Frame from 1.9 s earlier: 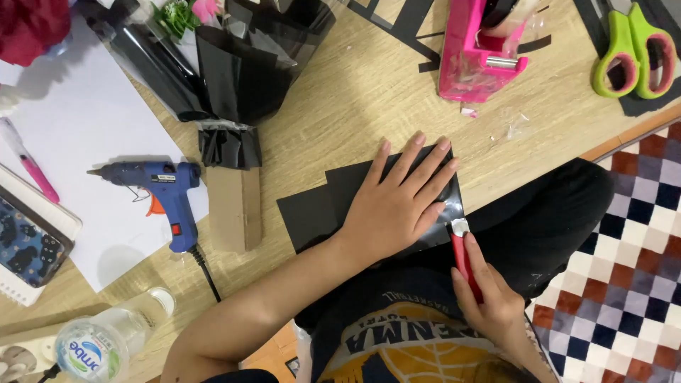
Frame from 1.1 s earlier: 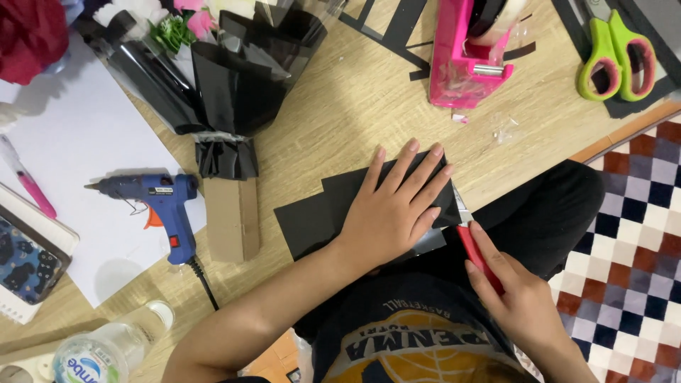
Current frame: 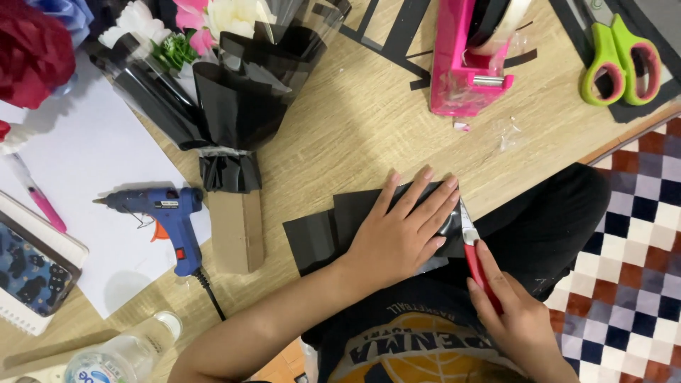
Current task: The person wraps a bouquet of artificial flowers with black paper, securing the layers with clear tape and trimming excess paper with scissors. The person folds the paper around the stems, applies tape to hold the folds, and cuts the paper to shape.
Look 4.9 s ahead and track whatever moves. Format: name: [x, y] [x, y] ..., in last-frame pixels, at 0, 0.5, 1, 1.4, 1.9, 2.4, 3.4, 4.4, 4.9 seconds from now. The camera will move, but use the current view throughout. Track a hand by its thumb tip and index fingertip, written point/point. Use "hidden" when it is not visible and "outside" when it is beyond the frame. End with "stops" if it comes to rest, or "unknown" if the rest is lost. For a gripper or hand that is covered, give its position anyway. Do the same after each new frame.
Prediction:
red utility knife: [476, 261] [588, 139] [532, 86] stops
trimmed black paper sheet: [396, 221] [379, 181] [359, 146] [351, 149] [336, 150] [334, 148] [354, 136] [441, 145] [481, 138]
black paper sheet: [325, 240] [366, 237] [339, 230] stops
black paper offcut strip: hidden hidden [407, 99] [401, 99] outside outside stops
left hand: [445, 239]/[460, 194] [432, 185]/[432, 136] [391, 128]/[395, 114] [381, 128]/[373, 116] [338, 115]/[318, 76] [362, 121]/[354, 95] [340, 128]/[340, 81] [380, 143]/[374, 118] [337, 209]/[275, 201]
right hand: [473, 291]/[481, 246] [561, 162]/[612, 139] [540, 58]/[546, 68] [477, 122]/[472, 95] outside [359, 171]/[360, 133] [386, 101]/[388, 43] [561, 184]/[529, 145] [512, 180]/[514, 183]

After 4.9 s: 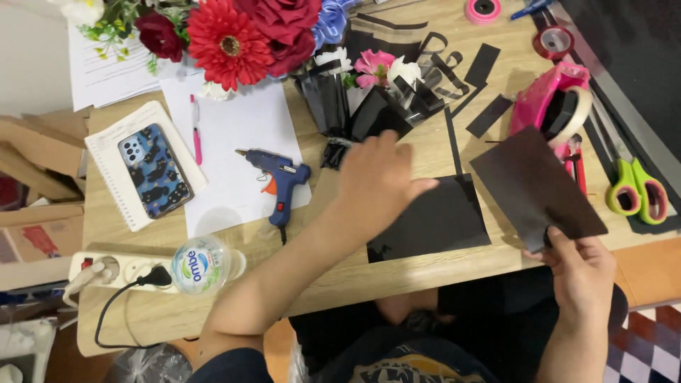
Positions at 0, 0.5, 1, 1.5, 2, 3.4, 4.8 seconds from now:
trimmed black paper sheet: [537, 189] [529, 211] [609, 208] [493, 224] [503, 253] [491, 233] [479, 223]
black-wrapped flower bouquet: [356, 112] [375, 115] [468, 127] [460, 121] [484, 142] [463, 136] [455, 131]
left hand: [440, 188]/[397, 173] [374, 181]/[333, 135] [479, 213]/[471, 187] [462, 214]/[475, 196] [479, 245]/[486, 210] [490, 190]/[452, 166] [454, 188]/[507, 188]
right hand: [552, 231]/[553, 235] [559, 242]/[555, 237] [627, 252]/[636, 233] [489, 316]/[478, 254] [497, 257]/[517, 231] [469, 274]/[503, 220] [485, 269]/[481, 270]

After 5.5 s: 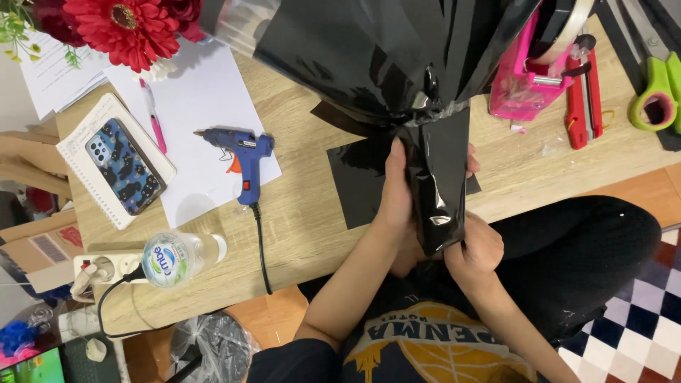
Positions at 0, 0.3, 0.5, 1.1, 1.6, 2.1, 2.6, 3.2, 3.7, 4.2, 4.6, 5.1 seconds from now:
trimmed black paper sheet: [439, 179] [442, 180] [444, 181] [449, 186] [458, 198] [457, 195] [450, 197] [426, 168] [439, 186] [454, 208] [466, 227] [459, 208]
black-wrapped flower bouquet: [410, 69] [410, 74] [419, 76] [425, 76] [441, 89] [433, 88] [419, 87] [373, 53] [389, 72] [398, 106] [446, 123] [430, 101]
left hand: [391, 138]/[464, 145] [392, 134]/[474, 143] [402, 136]/[476, 144] [409, 148]/[482, 165] [433, 162]/[463, 149] [462, 149]/[480, 152] [443, 146]/[463, 134] [372, 124]/[452, 131] [395, 141]/[465, 128] [445, 185]/[441, 146] [475, 198]/[472, 162] [461, 177]/[434, 135]
right hand: [458, 220]/[451, 228] [461, 212]/[457, 216] [463, 215]/[456, 223] [520, 214]/[516, 193] [436, 233]/[494, 190] [436, 230]/[488, 182] [433, 249]/[477, 189] [460, 216]/[455, 227] [465, 216]/[461, 230] [443, 229]/[479, 180] [455, 237]/[476, 186] [449, 236]/[467, 188]

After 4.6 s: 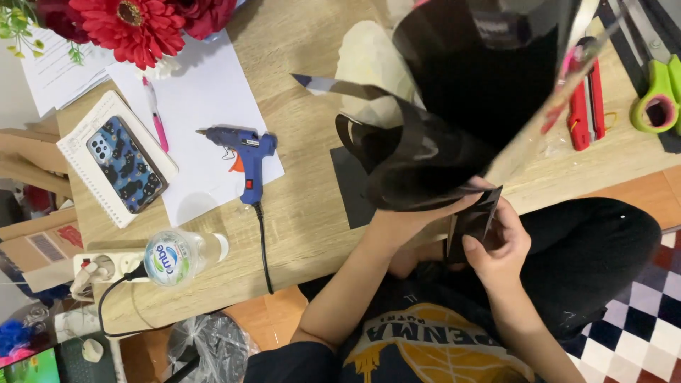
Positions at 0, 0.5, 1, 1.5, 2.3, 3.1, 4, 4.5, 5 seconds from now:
trimmed black paper sheet: [471, 226] [464, 207] [430, 219] [420, 176] [424, 178] [410, 181] [412, 187] stops
black-wrapped flower bouquet: [452, 122] [436, 100] [387, 96] [383, 47] [390, 56] [371, 46] [375, 50] [376, 52] [380, 54]
piece of clear tape: hidden hidden hidden hidden hidden hidden [535, 111] [527, 126] [511, 126]
left hand: [482, 197]/[479, 160] [469, 175]/[440, 134] [425, 180]/[419, 139] [389, 138]/[418, 120] [403, 141]/[424, 119] [384, 142]/[417, 136] [379, 150]/[418, 140] stops
right hand: [460, 236]/[480, 186] [453, 235]/[471, 188] [584, 170]/[587, 160] [563, 58]/[563, 72] [573, 50]/[568, 70] [550, 58]/[552, 72] [557, 109]/[557, 122] [537, 120]/[539, 135] [522, 122]/[522, 137]

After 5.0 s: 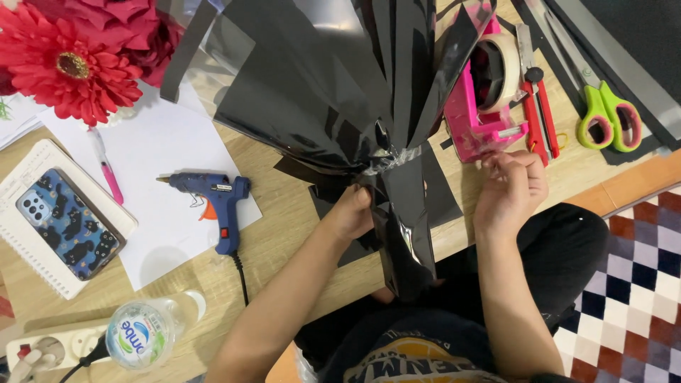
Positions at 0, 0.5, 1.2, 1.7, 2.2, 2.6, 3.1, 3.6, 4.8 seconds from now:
trimmed black paper sheet: [405, 229] [405, 236] [408, 245] [408, 248] [410, 253] [411, 259] [403, 247] [427, 230] [441, 194]
black-wrapped flower bouquet: [356, 96] [366, 106] [371, 117] [375, 123] [379, 132] [393, 135] [367, 135] [383, 133] [390, 103]
piece of clear tape: [490, 160] [454, 201] [404, 190] [399, 201] [407, 206] [422, 211] hidden hidden hidden
left hand: [370, 194]/[404, 177] [375, 199]/[409, 188] [386, 205]/[415, 178] [389, 212]/[422, 185] [390, 222]/[418, 180] [395, 228]/[410, 218] [397, 217]/[408, 186] [426, 193]/[409, 155] [434, 167]/[396, 152]
right hand: [499, 156]/[502, 170] [473, 203]/[466, 200] [425, 191]/[425, 187] [409, 201]/[440, 195] [418, 204]/[453, 200] [441, 201]/[463, 202] [362, 264]/[417, 198] [416, 230]/[457, 173] [420, 205]/[441, 182]

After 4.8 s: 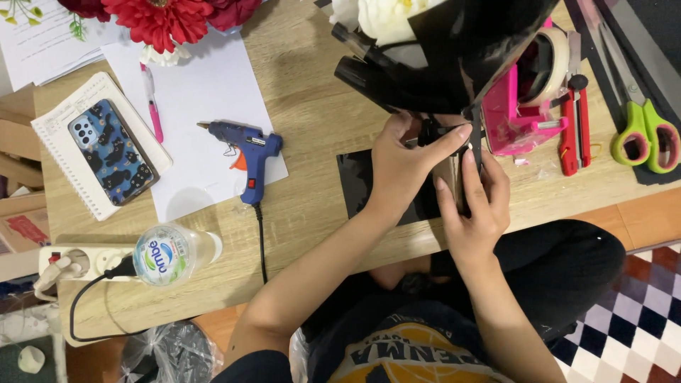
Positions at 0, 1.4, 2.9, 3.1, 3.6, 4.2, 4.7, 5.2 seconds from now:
trimmed black paper sheet: [469, 165] [453, 148] [465, 148] stops
black-wrapped flower bouquet: [436, 69] [405, 65] [401, 68] [402, 67] [402, 69] [417, 78] stops
piece of clear tape: hidden hidden [543, 151] [542, 150] [541, 147] [472, 175] [453, 170] [453, 169]
left hand: [469, 133]/[433, 122] [440, 113]/[426, 110] [445, 113]/[420, 125] [447, 114]/[427, 121] [448, 115]/[430, 118] [454, 124]/[449, 123] stops
right hand: [446, 177]/[472, 153] [553, 96]/[556, 119] [555, 143]/[560, 161] [553, 144]/[557, 161] [546, 150]/[552, 161] [474, 176]/[478, 173] [461, 167]/[463, 169] [460, 163]/[463, 170]

